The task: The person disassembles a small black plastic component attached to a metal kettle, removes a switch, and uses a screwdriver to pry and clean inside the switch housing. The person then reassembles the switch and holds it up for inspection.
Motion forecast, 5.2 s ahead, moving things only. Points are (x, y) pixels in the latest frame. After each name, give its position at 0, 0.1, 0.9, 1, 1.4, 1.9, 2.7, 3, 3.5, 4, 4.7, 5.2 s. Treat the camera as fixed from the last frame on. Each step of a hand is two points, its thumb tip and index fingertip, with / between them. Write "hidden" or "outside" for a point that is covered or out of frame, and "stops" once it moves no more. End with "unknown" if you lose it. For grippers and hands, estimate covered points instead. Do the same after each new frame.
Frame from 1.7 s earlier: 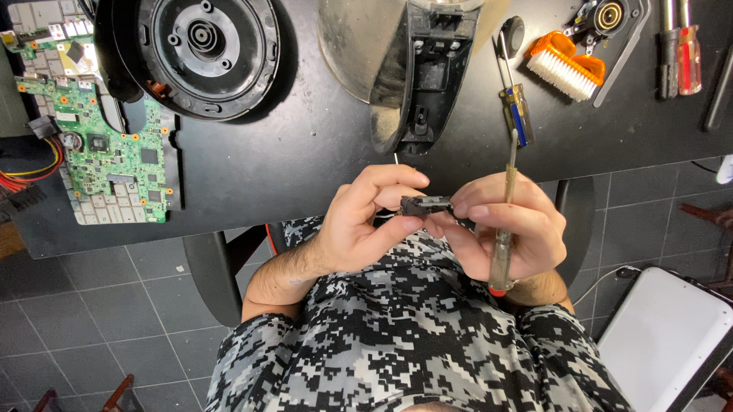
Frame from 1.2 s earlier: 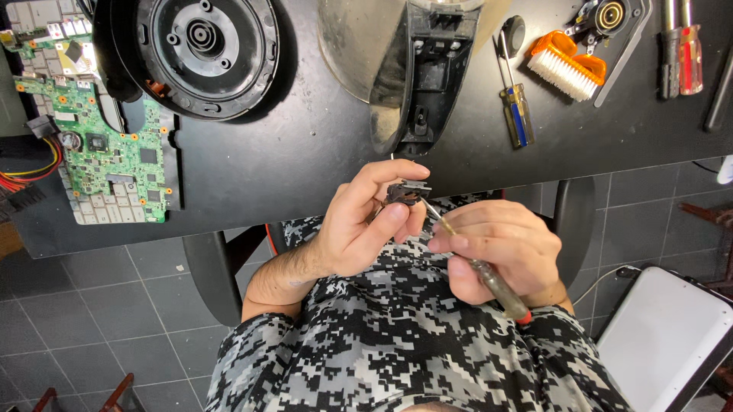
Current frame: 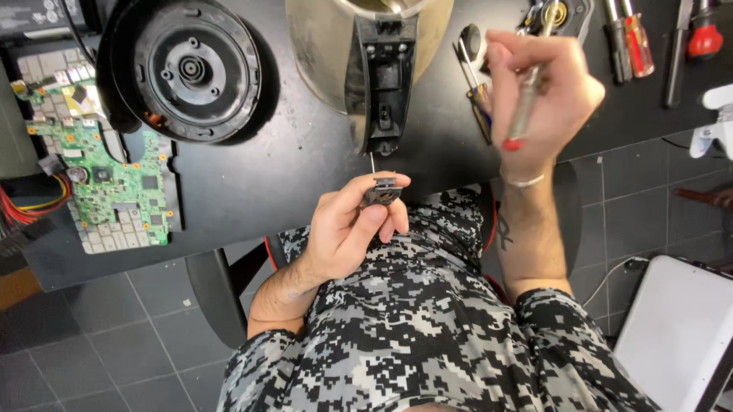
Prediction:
small black plastic switch with white wires: (381, 192) (378, 190) (392, 177) (390, 176) (394, 173) (389, 179) (392, 181) (392, 185) (397, 186) (399, 190) (405, 195) (387, 176)
clear tester screwdriver with red cap: (530, 86) (552, 82) (474, 227) (469, 222) (473, 217) (466, 218) (472, 213) (471, 211) (484, 215) (483, 216) (494, 232) (503, 221)
left hand: (381, 206)/(403, 180) (376, 204)/(399, 180) (385, 181)/(410, 167) (381, 181)/(408, 168) (385, 176)/(412, 163) (384, 179)/(409, 168) (388, 183)/(411, 173) (389, 186)/(412, 178) (397, 186)/(419, 176) (400, 191)/(421, 181) (402, 196)/(424, 186) (384, 178)/(408, 180)
right hand: (505, 45)/(505, 67) (515, 46)/(526, 75) (454, 221)/(457, 219) (448, 221)/(449, 219) (450, 222)/(444, 214) (450, 223)/(441, 213) (458, 225)/(448, 214) (453, 222)/(446, 215) (469, 230)/(457, 216) (462, 226)/(454, 221) (472, 238)/(461, 234) (494, 230)/(476, 217)

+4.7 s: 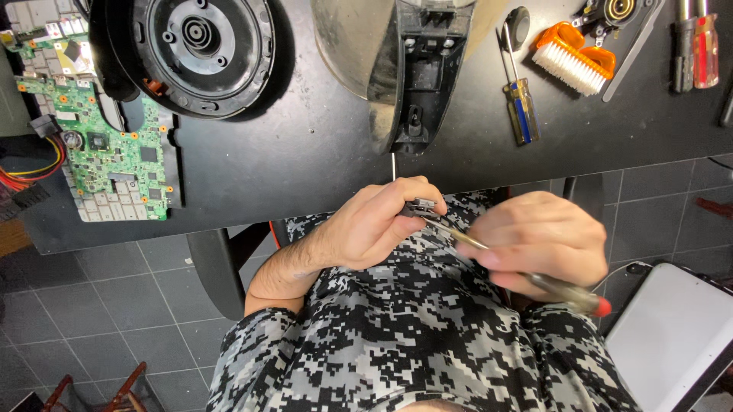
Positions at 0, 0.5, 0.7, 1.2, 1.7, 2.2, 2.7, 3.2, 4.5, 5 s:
small black plastic switch with white wires: (420, 208) (403, 186) (404, 188) (418, 193) (425, 197) (429, 197) (428, 195) (429, 193) (449, 197) (449, 199)
clear tester screwdriver with red cap: (515, 265) (528, 258) (526, 261) (528, 214) (503, 197) (505, 200) (505, 197) (503, 195) (513, 183) (510, 188)
left hand: (417, 210)/(442, 200) (400, 192)/(425, 191) (403, 193)/(425, 193) (413, 205)/(444, 166) (417, 208)/(445, 185) (422, 211)/(441, 180) (419, 205)/(442, 174) (423, 205)/(442, 175) (438, 222)/(428, 168) (433, 217)/(426, 167)
right hand: (489, 269)/(478, 262) (517, 268)/(497, 246) (511, 268)/(492, 250) (523, 218)/(513, 216) (447, 198)/(483, 195) (453, 201)/(483, 198) (453, 196)/(483, 194) (452, 193)/(483, 194) (462, 202)/(491, 184) (461, 203)/(494, 192)

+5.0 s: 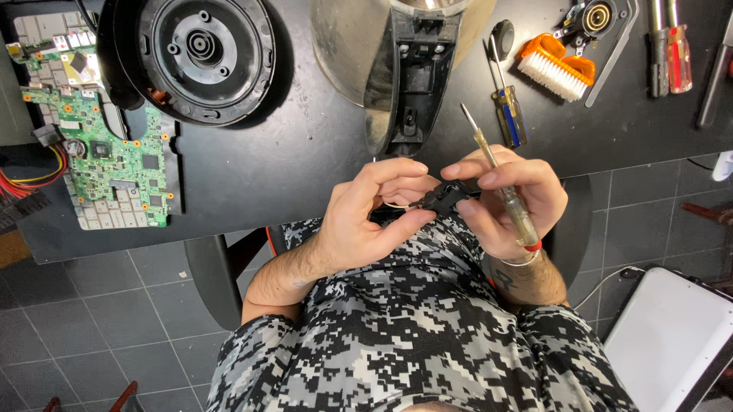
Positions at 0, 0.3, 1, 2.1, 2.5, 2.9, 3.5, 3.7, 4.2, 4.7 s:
small black plastic switch with white wires: (444, 196) (450, 195) (454, 205) (433, 219) (372, 193) (294, 178) (226, 182) (228, 176) (230, 174) (234, 173)
clear tester screwdriver with red cap: (502, 183) (513, 193) (519, 220) (537, 194) (493, 157) (493, 169) (476, 175) stops
left hand: (430, 213)/(422, 166) (425, 210)/(447, 203) (441, 210)/(462, 218) (423, 227)/(441, 216) (358, 205)/(377, 170) (271, 173)/(308, 142) (201, 167)/(252, 206) (204, 160)/(252, 197) (221, 153)/(255, 192) (227, 154)/(256, 194)
right hand: (457, 199)/(488, 187) (472, 219)/(494, 197) (463, 221)/(485, 223) (501, 183)/(519, 186) (455, 145)/(472, 148) (496, 175)/(478, 146) (458, 175)/(454, 147) (458, 172)/(455, 146) stops

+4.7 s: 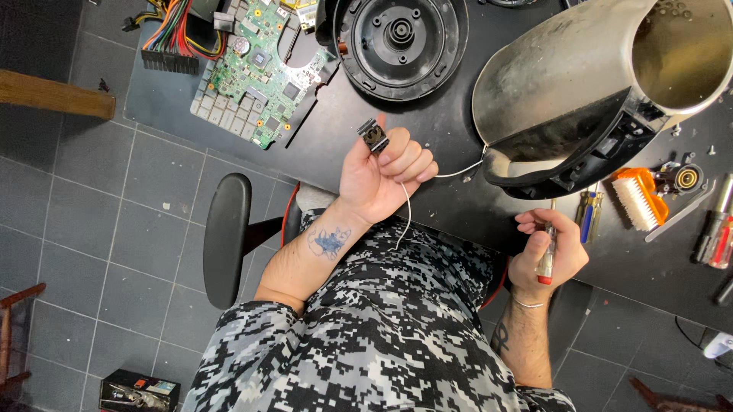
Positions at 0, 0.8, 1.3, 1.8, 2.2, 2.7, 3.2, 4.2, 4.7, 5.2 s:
small black plastic switch with white wires: (373, 136) (383, 146) (382, 144) (384, 141) (380, 146) (389, 151) (394, 155) (411, 145) (435, 169) (463, 184)
clear tester screwdriver with red cap: (549, 240) (542, 235) (546, 246) (541, 243) (542, 244) (541, 242) (541, 238) (536, 227) (550, 236) (537, 221)
left hand: (378, 118)/(379, 163) (378, 122)/(385, 164) (383, 121)/(389, 166) (390, 122)/(389, 164) (378, 120)/(385, 163) (388, 129)/(393, 170) (392, 130)/(401, 171) (396, 132)/(413, 142) (421, 181)/(428, 133) (457, 197)/(458, 154)
right hand: (539, 230)/(537, 212) (529, 208)/(537, 209) (543, 236)/(535, 211) (536, 228)/(543, 210) (539, 228)/(544, 208) (536, 228)/(544, 209) (535, 219)/(548, 212) (524, 203)/(541, 197) (543, 216)/(541, 201) (528, 207)/(534, 198)

